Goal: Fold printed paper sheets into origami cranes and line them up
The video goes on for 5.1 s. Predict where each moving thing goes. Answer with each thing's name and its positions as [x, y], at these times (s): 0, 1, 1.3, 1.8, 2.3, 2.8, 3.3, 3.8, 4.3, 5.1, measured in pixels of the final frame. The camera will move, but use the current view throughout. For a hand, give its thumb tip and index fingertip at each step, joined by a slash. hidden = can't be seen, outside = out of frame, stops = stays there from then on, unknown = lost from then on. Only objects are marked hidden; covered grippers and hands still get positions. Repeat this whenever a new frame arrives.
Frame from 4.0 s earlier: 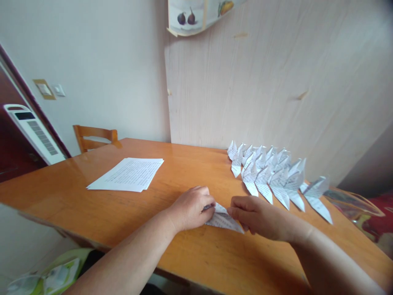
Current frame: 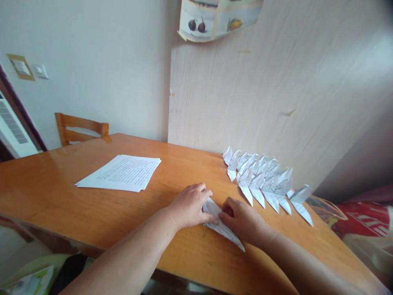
partly folded printed paper crane: [220, 223] [218, 226] [216, 223] [218, 222] [218, 196] [216, 197] [215, 201] [214, 203] stops
left hand: [219, 225]/[213, 200] [212, 216]/[217, 199] [207, 205]/[212, 200] [205, 228]/[214, 218] [209, 201]/[210, 202] [214, 198]/[213, 194] [214, 198]/[212, 198] [216, 198]/[215, 197] [216, 200]/[215, 198] [222, 205]/[220, 205]
right hand: [223, 215]/[226, 215] [213, 212]/[211, 210] [214, 209]/[210, 208] [218, 205]/[211, 205] [234, 189]/[227, 197] [220, 201]/[217, 204] [218, 203]/[216, 208] [217, 205]/[215, 210] [223, 204]/[221, 203] [227, 209]/[227, 212]

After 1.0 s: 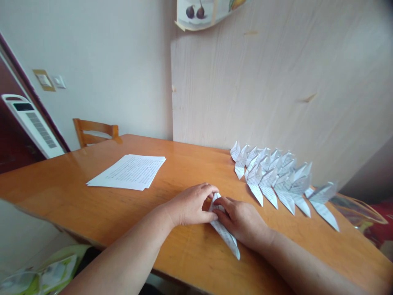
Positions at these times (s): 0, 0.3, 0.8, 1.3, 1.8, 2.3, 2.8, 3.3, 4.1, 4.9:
partly folded printed paper crane: [222, 227] [220, 223] [222, 223] [221, 195] [219, 196] [218, 200] [217, 202] [218, 205] [218, 205] [217, 200]
left hand: [216, 217]/[221, 198] [210, 204]/[215, 200] [207, 229]/[217, 218] [212, 200]/[213, 202] [216, 197]/[216, 193] [217, 197]/[214, 198] [218, 198]/[217, 196] [218, 200]/[218, 198] [225, 206]/[223, 205] [212, 214]/[220, 216]
right hand: [217, 212]/[215, 209] [218, 209]/[214, 208] [222, 205]/[215, 204] [238, 188]/[231, 197] [223, 201]/[221, 204] [221, 203]/[220, 207] [220, 205]/[219, 210] [226, 204]/[224, 203] [230, 210]/[230, 213] [228, 201]/[221, 197]

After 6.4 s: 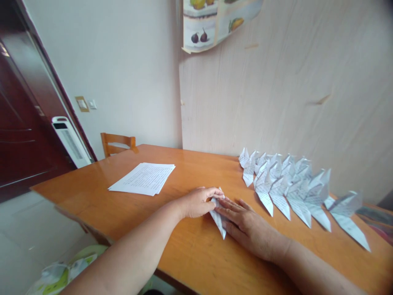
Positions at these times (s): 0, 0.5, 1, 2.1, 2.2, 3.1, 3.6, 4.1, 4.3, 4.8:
left hand: [214, 207]/[226, 197] [214, 210]/[227, 202] [214, 204]/[225, 200] [211, 209]/[225, 203] [210, 209]/[225, 203] [213, 211]/[224, 201] [211, 206]/[223, 202] [213, 213]/[222, 204] stops
right hand: [224, 224]/[212, 209] [230, 218]/[217, 203] [224, 231]/[212, 211] [224, 229]/[214, 213] [224, 229]/[213, 213] [225, 231]/[213, 216] [221, 251]/[211, 215] [221, 255]/[211, 217] [221, 255]/[213, 217] [222, 251]/[213, 219]

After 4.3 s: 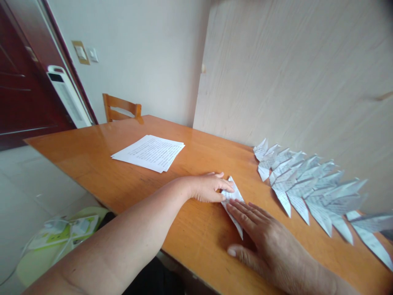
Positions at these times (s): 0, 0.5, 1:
left hand: [225, 201]/[234, 194] [225, 204]/[234, 193] [226, 210]/[235, 193]
right hand: [233, 247]/[228, 207] [235, 243]/[227, 209] [234, 256]/[228, 208]

